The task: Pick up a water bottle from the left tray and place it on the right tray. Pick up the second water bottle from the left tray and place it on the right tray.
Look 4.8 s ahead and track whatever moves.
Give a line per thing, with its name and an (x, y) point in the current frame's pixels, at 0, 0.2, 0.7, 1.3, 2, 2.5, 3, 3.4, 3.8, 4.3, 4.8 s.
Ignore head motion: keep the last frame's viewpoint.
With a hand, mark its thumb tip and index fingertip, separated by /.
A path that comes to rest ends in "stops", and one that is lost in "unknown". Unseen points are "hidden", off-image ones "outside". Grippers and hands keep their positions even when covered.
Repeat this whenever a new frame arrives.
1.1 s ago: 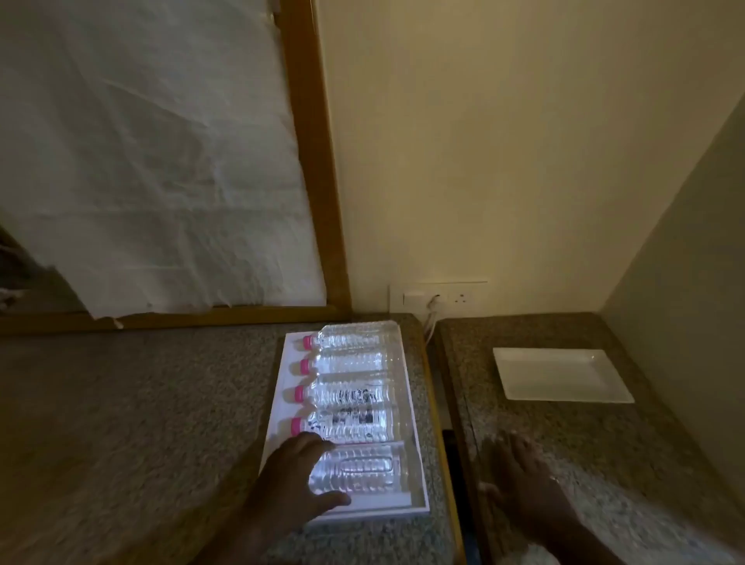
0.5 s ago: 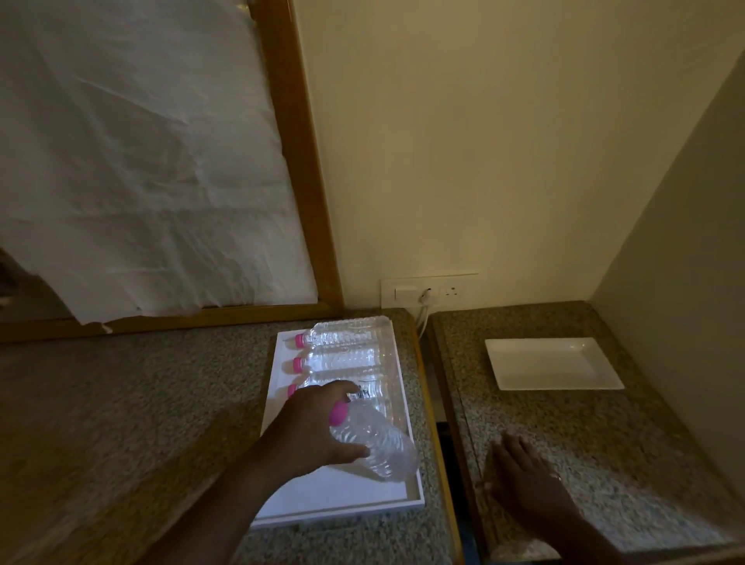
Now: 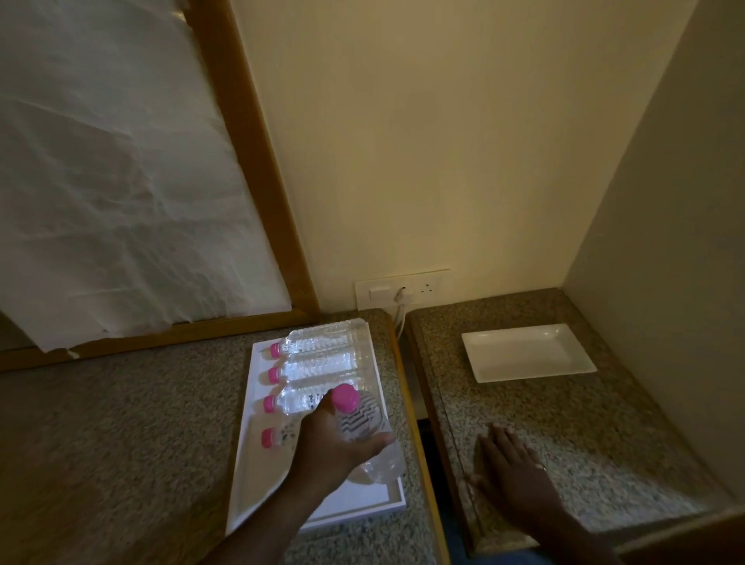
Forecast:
clear water bottle with pink cap: (367, 433) (398, 407) (543, 325) (575, 314) stops
clear water bottle with pink cap: (289, 435) (289, 435) (289, 435) (289, 435) (289, 435) (348, 409) (338, 459) (325, 467) (340, 421) (381, 411) (501, 328)
left hand: (395, 443)/(364, 407) (426, 413)/(397, 378) (572, 334)/(549, 304) (601, 327)/(578, 297) (517, 367)/(476, 304) (367, 423)/(340, 390) (335, 490)/(329, 435) (312, 503)/(306, 443) (361, 439)/(347, 384) (410, 431)/(391, 377) (524, 341)/(502, 302)
right hand: (470, 471)/(483, 429) (486, 469)/(500, 433) (588, 436)/(600, 408) (589, 422)/(608, 397) (559, 426)/(577, 400) (472, 440)/(491, 417) (464, 454)/(481, 426) (461, 453)/(481, 428) (462, 453)/(481, 426) (481, 459)/(496, 428) (575, 438)/(592, 411)

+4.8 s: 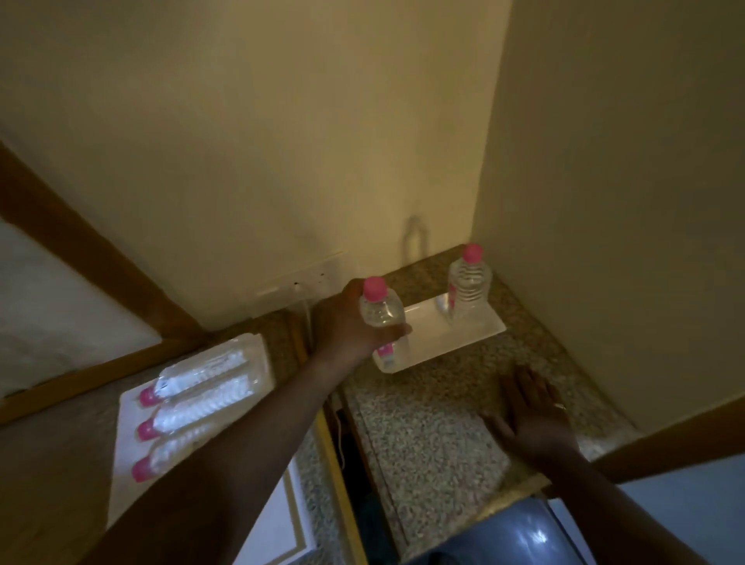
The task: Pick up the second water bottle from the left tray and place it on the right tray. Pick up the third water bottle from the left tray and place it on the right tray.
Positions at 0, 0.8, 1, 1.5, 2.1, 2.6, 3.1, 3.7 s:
clear water bottle with pink cap: (383, 323) (435, 298) stops
clear water bottle with pink cap: (180, 448) (180, 448) (180, 448) (180, 448) (217, 454) (197, 477) (211, 452) (310, 346)
left hand: (410, 332)/(381, 291) (465, 314)/(429, 268) (431, 351)/(384, 289) (273, 430)/(230, 373) (209, 493)/(195, 441) (186, 518)/(174, 450) (250, 457)/(223, 410) (344, 355)/(316, 311)
right hand: (487, 410)/(503, 373) (492, 387)/(507, 350) (491, 388)/(506, 351) (407, 441)/(422, 400) (378, 457)/(395, 410) (376, 457)/(394, 409) (378, 457)/(394, 411) (447, 423)/(468, 387)

